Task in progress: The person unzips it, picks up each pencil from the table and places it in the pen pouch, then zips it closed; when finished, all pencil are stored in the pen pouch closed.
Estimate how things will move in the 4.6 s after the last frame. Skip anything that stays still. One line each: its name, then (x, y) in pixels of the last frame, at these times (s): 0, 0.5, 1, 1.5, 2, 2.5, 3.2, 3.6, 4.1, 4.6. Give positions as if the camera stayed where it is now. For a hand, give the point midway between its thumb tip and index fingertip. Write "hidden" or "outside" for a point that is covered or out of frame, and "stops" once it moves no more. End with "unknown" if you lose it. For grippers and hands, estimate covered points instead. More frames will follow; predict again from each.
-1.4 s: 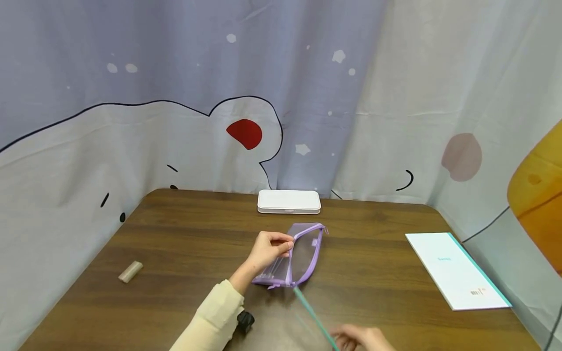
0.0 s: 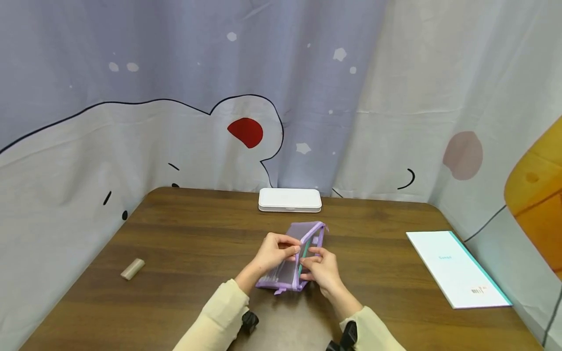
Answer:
purple mesh pen pouch: (293, 259) (296, 259) (304, 271) (302, 271) (303, 265) (308, 259) (302, 248) (282, 247) (283, 247) hidden
teal pencil: (305, 255) (296, 249) (304, 264) (302, 267) (295, 267) (306, 263) (300, 256) hidden hidden hidden
left hand: (296, 245) (292, 243) (299, 254) (291, 254) (260, 265) (272, 266) (273, 227) (320, 241) (332, 239) unknown
right hand: (300, 253) (313, 264) (340, 261) (334, 265) (335, 258) (339, 247) (330, 244) (323, 246) (324, 245) unknown

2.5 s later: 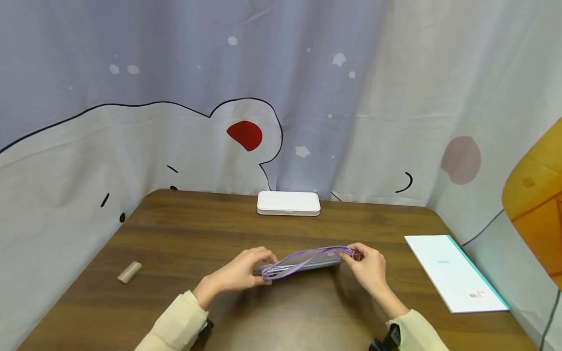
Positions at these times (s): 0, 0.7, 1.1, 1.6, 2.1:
purple mesh pen pouch: (306, 262) (301, 251) (281, 250) (282, 250) hidden
left hand: (271, 269) (272, 229) (319, 244) (331, 242) unknown
right hand: (338, 251) (329, 247) (322, 249) (323, 248) unknown

